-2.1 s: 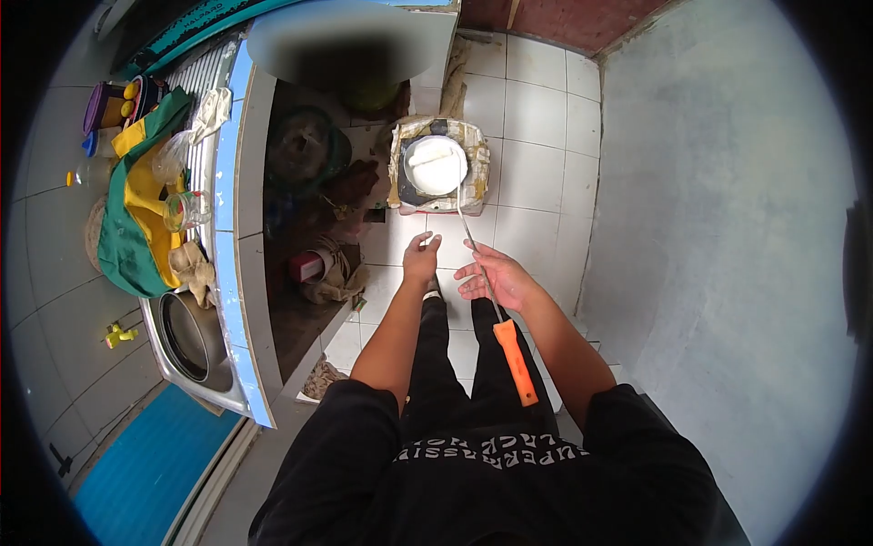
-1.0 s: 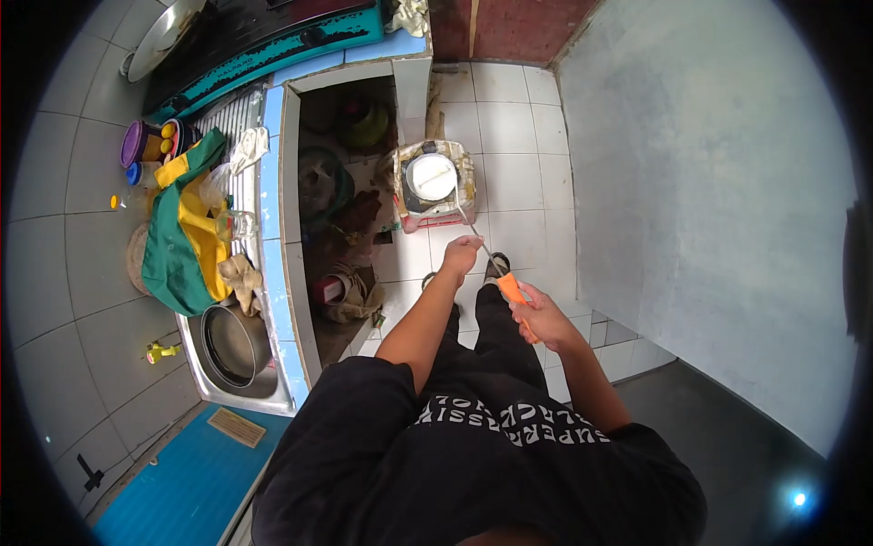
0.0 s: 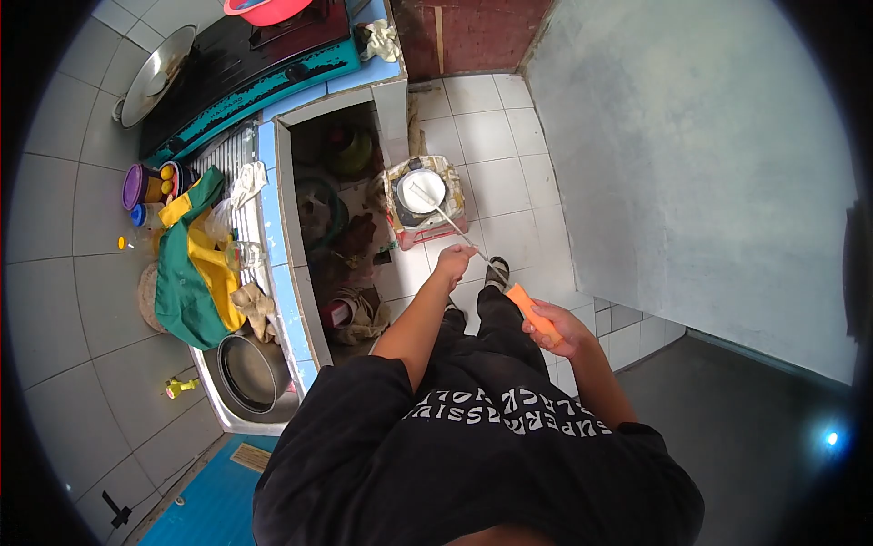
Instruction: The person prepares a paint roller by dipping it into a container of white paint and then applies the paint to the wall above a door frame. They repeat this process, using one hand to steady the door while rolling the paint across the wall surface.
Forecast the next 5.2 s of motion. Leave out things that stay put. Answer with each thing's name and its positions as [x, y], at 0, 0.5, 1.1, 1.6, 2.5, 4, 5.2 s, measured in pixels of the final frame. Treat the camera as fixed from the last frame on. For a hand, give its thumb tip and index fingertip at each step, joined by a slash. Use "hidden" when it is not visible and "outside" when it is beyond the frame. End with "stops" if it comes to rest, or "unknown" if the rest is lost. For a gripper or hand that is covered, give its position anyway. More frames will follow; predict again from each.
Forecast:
paint roller with orange handle: [483, 257] [491, 265] [491, 263] [494, 212] [663, 44] hidden hidden
left hand: [477, 246]/[474, 253] [485, 255]/[479, 256] [494, 262]/[486, 261] [506, 225]/[499, 224] [689, 84]/[679, 78] unknown
right hand: [533, 307]/[521, 303] [531, 313]/[527, 320] [544, 323]/[533, 328] [555, 297]/[534, 307] [682, 189]/[651, 190] unknown

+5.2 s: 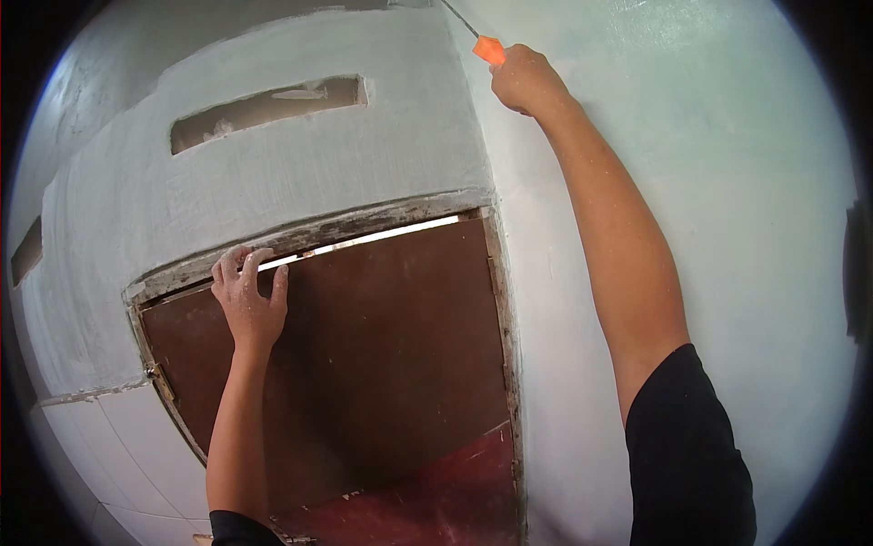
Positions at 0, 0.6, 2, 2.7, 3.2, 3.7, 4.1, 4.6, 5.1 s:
paint roller with orange handle: [464, 22] [461, 23] [457, 24] [438, 9] [442, 119] [408, 45] [414, 70] [427, 117] [405, 28]
left hand: [279, 269]/[266, 252] [281, 278]/[264, 255] [292, 308]/[273, 279] [292, 317]/[274, 288] [298, 318]/[281, 290] [304, 321]/[288, 295] [301, 315]/[285, 290] [274, 310]/[258, 285] [274, 310]/[260, 286]
right hand: [496, 74]/[510, 76] [492, 75]/[504, 81] [501, 84]/[495, 85] [503, 68]/[506, 40] [506, 227]/[516, 178] [454, 104]/[455, 71] [463, 144]/[467, 106] [484, 217]/[491, 167] [442, 76]/[448, 44]

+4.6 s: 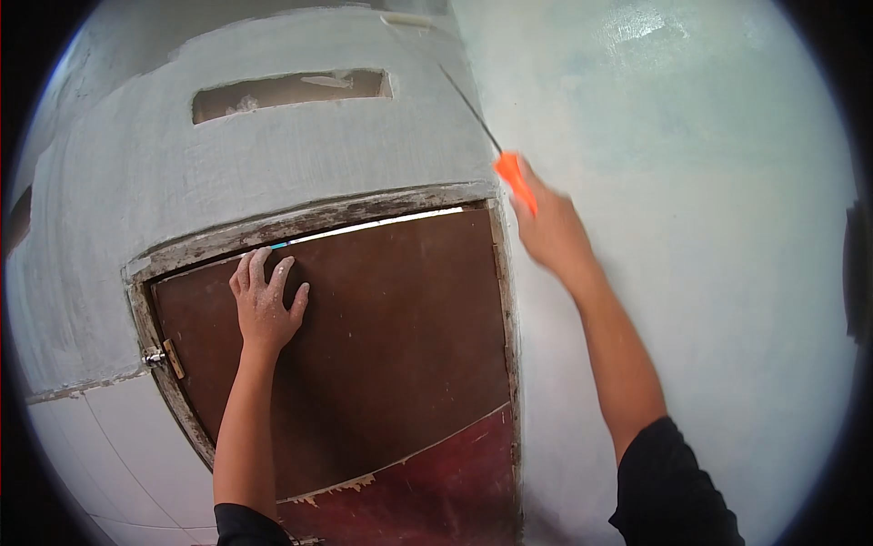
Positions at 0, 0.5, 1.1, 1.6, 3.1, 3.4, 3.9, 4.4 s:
paint roller with orange handle: [473, 112] [451, 34] [470, 66] [486, 70] [488, 97] [506, 217] [500, 145] [511, 156]
right hand: [518, 198]/[523, 158] [480, 80]/[484, 53] [501, 128]/[505, 94] [520, 131]/[526, 101] [523, 165]/[529, 132] [538, 320]/[551, 286] [529, 226]/[539, 191] [540, 257]/[558, 216]

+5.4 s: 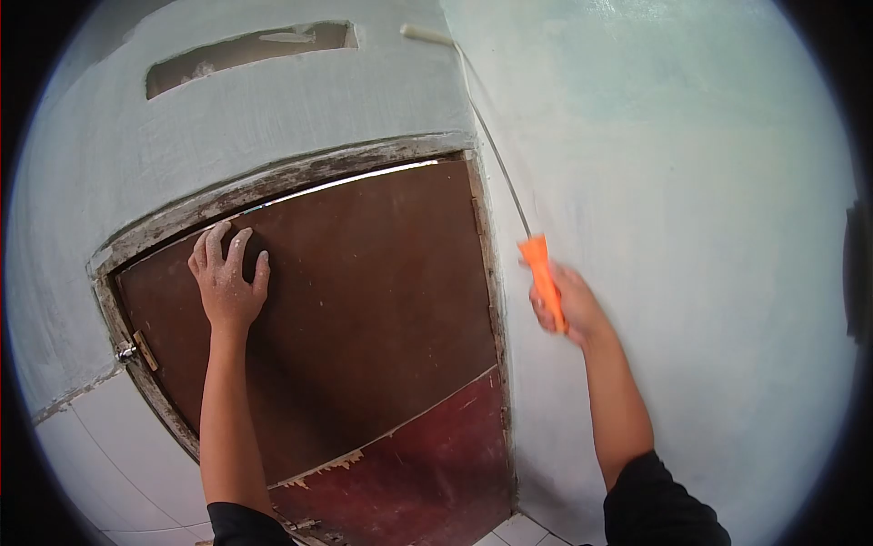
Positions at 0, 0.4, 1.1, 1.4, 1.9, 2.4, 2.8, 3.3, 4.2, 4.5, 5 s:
paint roller with orange handle: [502, 167] [478, 44] [513, 160] [490, 74] outside [470, 12] [507, 201] [468, 63] [493, 202] [487, 161] outside
right hand: [553, 258]/[525, 267] [522, 92]/[500, 111] [570, 281]/[573, 257] [546, 161]/[546, 139] outside [511, 64]/[514, 71] [556, 322]/[565, 291] [529, 150]/[532, 129] [542, 333]/[553, 303] [544, 286]/[554, 252] [472, 16]/[479, 29]

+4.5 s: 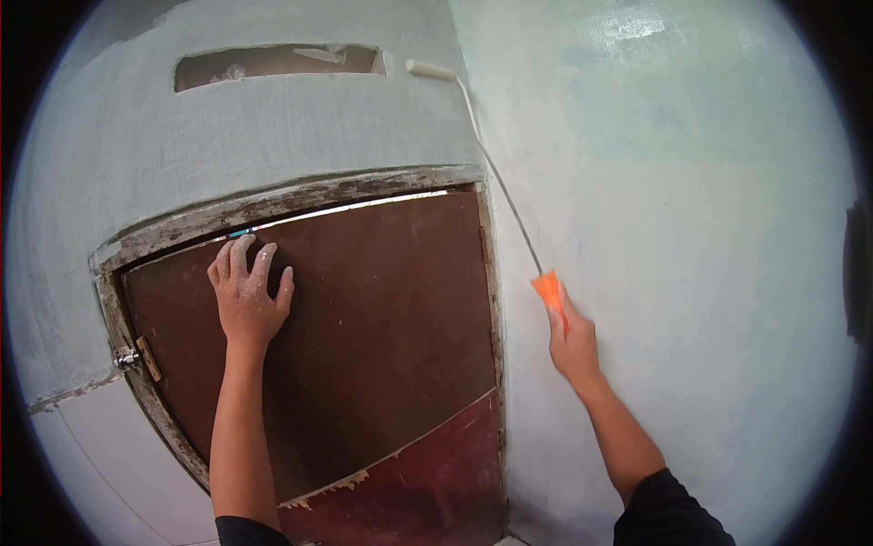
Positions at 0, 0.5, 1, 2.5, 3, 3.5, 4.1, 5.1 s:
paint roller with orange handle: [506, 194] [473, 23] [493, 115] [494, 162] [502, 273] [507, 204] [512, 172] [490, 72]
right hand: [555, 307]/[563, 277] [503, 60]/[505, 71] [543, 204]/[545, 176] [545, 273]/[554, 246] [539, 394]/[552, 363] [543, 317]/[554, 286] [549, 277]/[558, 249] [519, 134]/[525, 128]

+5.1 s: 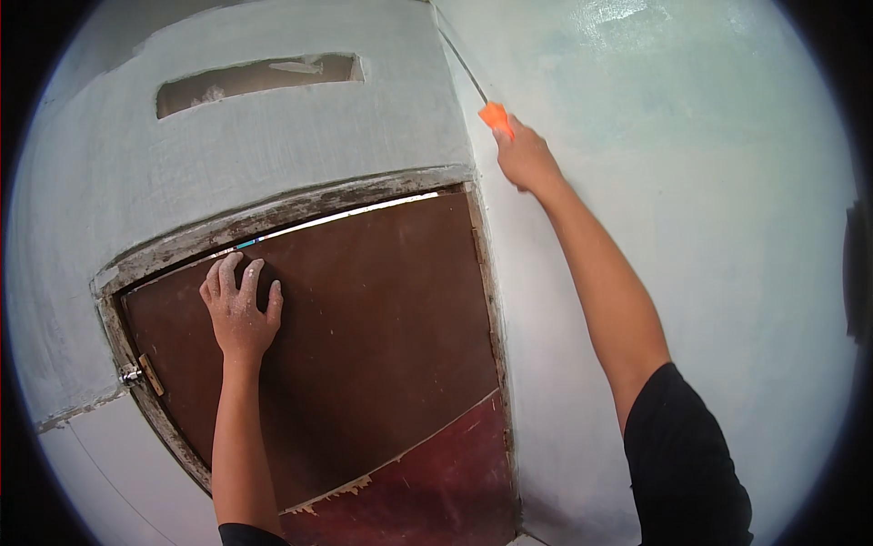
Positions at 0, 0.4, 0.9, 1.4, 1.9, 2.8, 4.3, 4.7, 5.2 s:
paint roller with orange handle: [465, 68] [469, 72] [501, 169] [457, 28] [451, 4] [426, 9] [419, 1] [431, 58] [411, 44]
right hand: [499, 130]/[507, 123] [508, 138]/[514, 132] [557, 285]/[564, 246] [490, 77]/[486, 53] [473, 38]/[463, 15] [444, 48]/[444, 22] [442, 45]/[439, 21] [462, 134]/[459, 108] [438, 106]/[437, 76]

